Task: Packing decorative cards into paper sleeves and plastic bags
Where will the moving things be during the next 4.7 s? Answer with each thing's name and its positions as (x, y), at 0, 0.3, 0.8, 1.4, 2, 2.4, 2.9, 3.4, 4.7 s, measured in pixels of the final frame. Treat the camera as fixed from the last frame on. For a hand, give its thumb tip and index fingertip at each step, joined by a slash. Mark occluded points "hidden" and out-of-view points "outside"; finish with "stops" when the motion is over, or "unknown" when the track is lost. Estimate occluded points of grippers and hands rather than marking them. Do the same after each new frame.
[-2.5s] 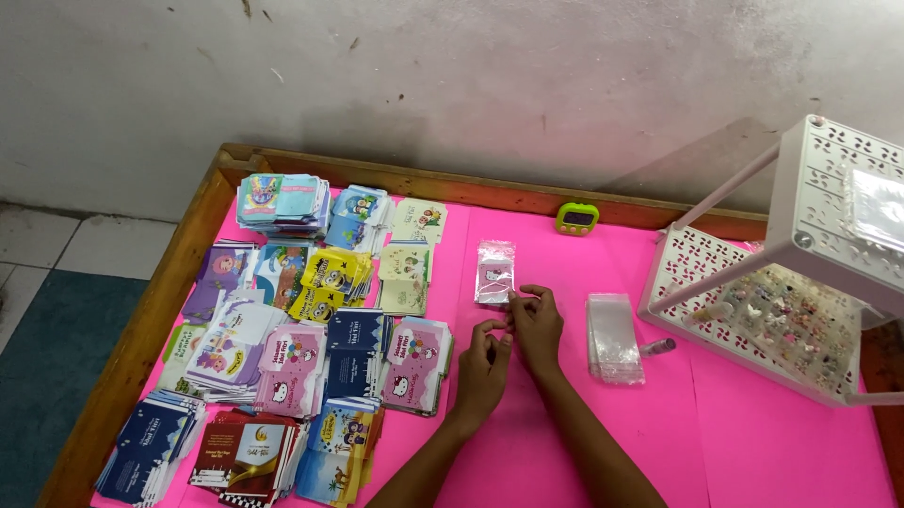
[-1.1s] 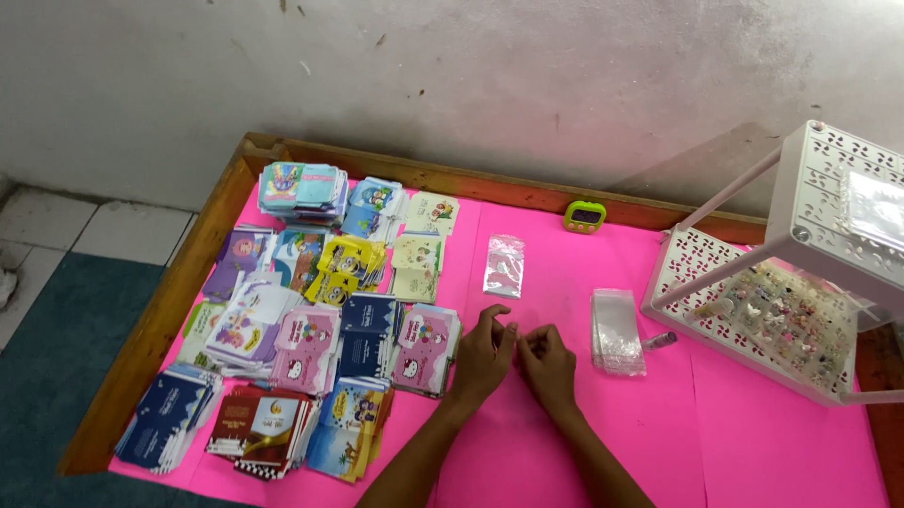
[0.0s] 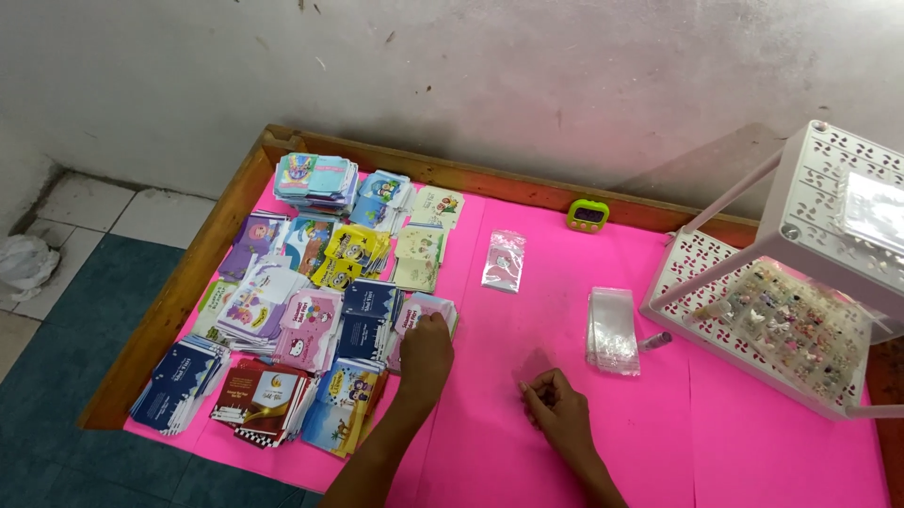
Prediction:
pink Hello Kitty paper sleeve with white back: (424, 322) (426, 320) (500, 346) (528, 359) (528, 346) (528, 348) (522, 347) (523, 347) (531, 355)
small purple and silver pen-like tool: (654, 341) (654, 341) (654, 341) (660, 341) (616, 381) (569, 371) (567, 374) (576, 375) (572, 389)
left hand: (435, 336)/(435, 328) (451, 330)/(439, 327) (502, 320)/(496, 318) (534, 343)/(527, 319) (519, 352)/(543, 348) (538, 369)/(544, 344) (539, 369)/(552, 350) (542, 380)/(551, 352) (533, 365)/(545, 351)
right hand: (521, 389)/(532, 395) (521, 388)/(531, 394) (537, 386)/(546, 392) (647, 336)/(681, 334) (602, 365)/(601, 366) (557, 371)/(563, 358) (554, 375)/(563, 361) (563, 375)/(569, 361) (562, 384)/(568, 381)

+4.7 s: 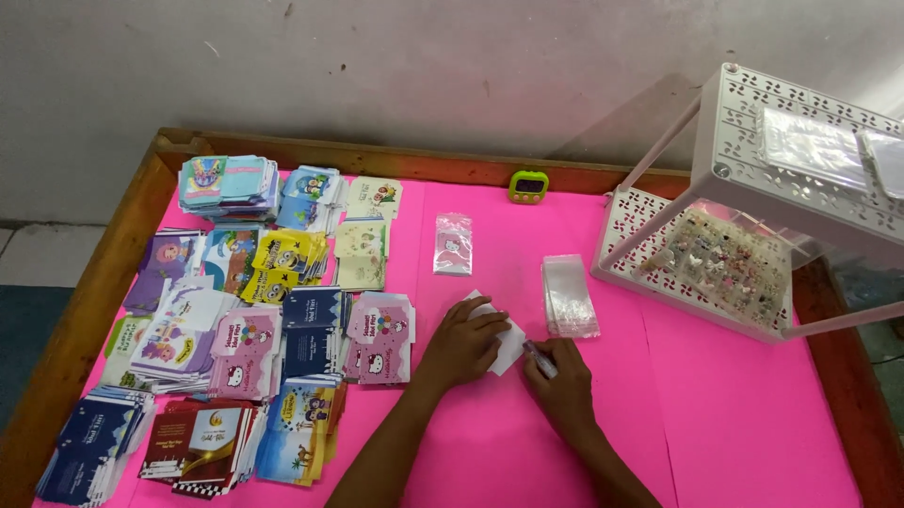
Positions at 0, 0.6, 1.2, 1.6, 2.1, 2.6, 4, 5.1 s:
small purple and silver pen-like tool: (540, 360) (538, 356) (529, 344) (517, 330) (521, 331) (513, 377) (510, 317) (512, 379)
right hand: (529, 357)/(534, 352) (527, 354)/(530, 348) (518, 341)/(523, 333) (505, 330)/(514, 322) (506, 330)/(515, 322) (499, 379)/(504, 367) (496, 314)/(506, 307) (497, 376)/(504, 369)

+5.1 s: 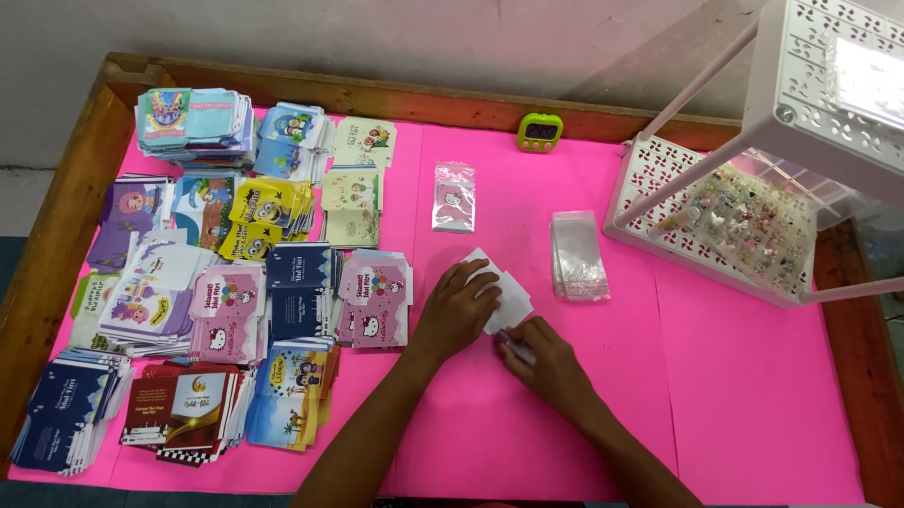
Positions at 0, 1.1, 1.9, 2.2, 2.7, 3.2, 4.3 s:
small purple and silver pen-like tool: (517, 349) (523, 289) (542, 319) (525, 337) (520, 286) (522, 290) (518, 346)
right hand: (501, 346)/(509, 338) (509, 286)/(518, 279) (528, 317)/(539, 310) (511, 336)/(520, 327) (510, 284)/(519, 278) (508, 287)/(519, 281) (502, 348)/(510, 335)

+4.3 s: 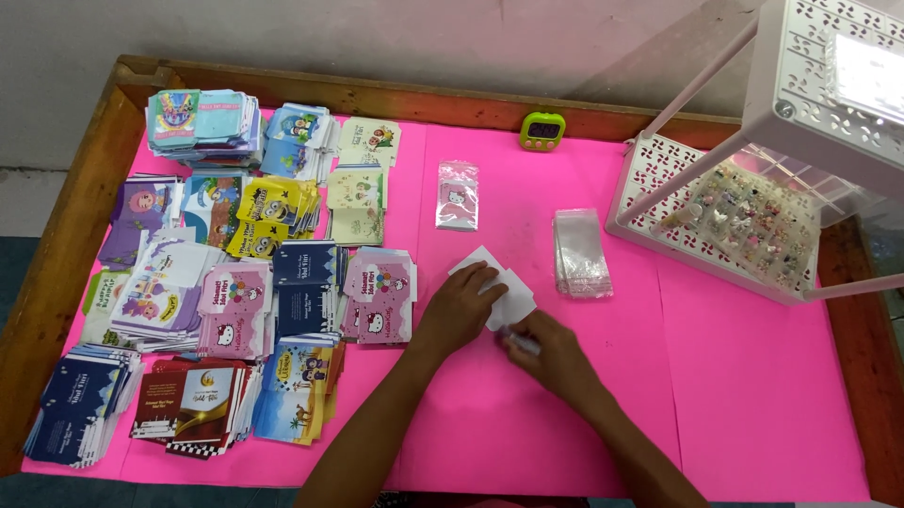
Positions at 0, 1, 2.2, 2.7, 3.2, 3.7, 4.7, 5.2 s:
small purple and silver pen-like tool: (521, 341) (519, 279) (534, 329) (624, 275) (639, 262) (630, 258) stops
left hand: (488, 297)/(502, 286) (489, 295)/(504, 289) (490, 298)/(503, 292) (495, 313)/(521, 301) (506, 339)/(509, 305) (508, 339)/(512, 311) (484, 312)/(502, 318) (485, 313)/(505, 318)
right hand: (506, 344)/(514, 331) (506, 277)/(517, 271) (519, 330)/(529, 320) (611, 274)/(621, 259) (621, 267)/(660, 251) (521, 338)/(526, 314) (522, 313)/(525, 307) (521, 314)/(523, 310)

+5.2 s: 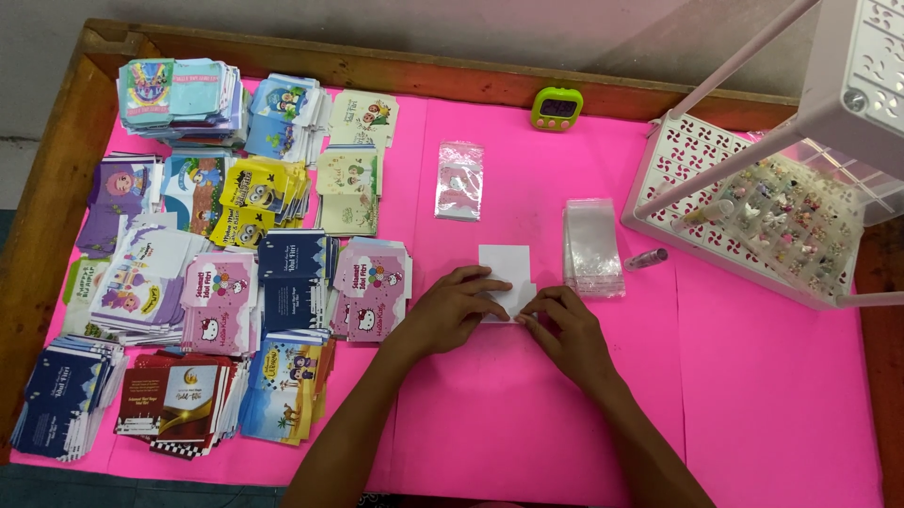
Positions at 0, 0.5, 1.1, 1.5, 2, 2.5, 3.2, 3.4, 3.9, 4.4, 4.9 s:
left hand: (484, 312)/(505, 318) (487, 317)/(506, 318) (491, 321)/(505, 319) (484, 321)/(504, 319) (477, 319)/(503, 318) (476, 321)/(500, 315) (474, 320)/(500, 318) (474, 320)/(500, 318) (473, 316)/(501, 316) (473, 321)/(500, 302) (487, 317)/(508, 296)
right hand: (522, 316)/(526, 312) (530, 309)/(528, 307) (523, 318)/(524, 305) (523, 317)/(524, 305) (516, 322)/(521, 335) (487, 327)/(500, 344) (517, 328)/(528, 344) (531, 328)/(541, 345) (526, 323)/(535, 339) (497, 327)/(508, 341) (543, 327)/(551, 343)

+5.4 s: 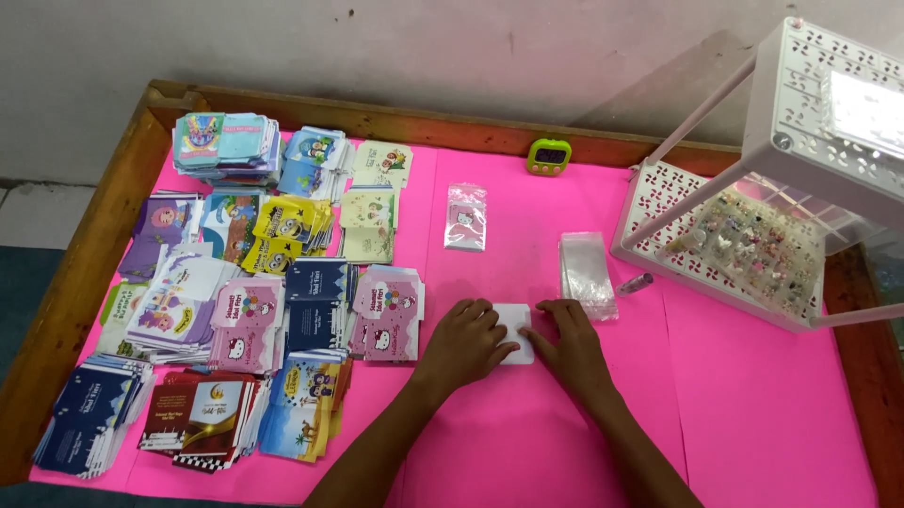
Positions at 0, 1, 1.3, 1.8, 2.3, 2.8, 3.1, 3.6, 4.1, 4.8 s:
left hand: (512, 346)/(501, 333) (507, 335)/(519, 318) (504, 336)/(514, 313) (503, 344)/(510, 312) (504, 345)/(511, 312) (505, 345)/(508, 314) (501, 343)/(508, 317) (506, 339)/(507, 316) (503, 347)/(504, 320) (500, 326)/(506, 304)
right hand: (528, 330)/(538, 308) (526, 336)/(530, 318) (535, 332)/(532, 318) (537, 342)/(527, 319) (542, 343)/(529, 316) (544, 318)/(539, 315) (513, 307)/(526, 328) (511, 310)/(524, 326) (533, 315)/(545, 333) (523, 332)/(531, 319)

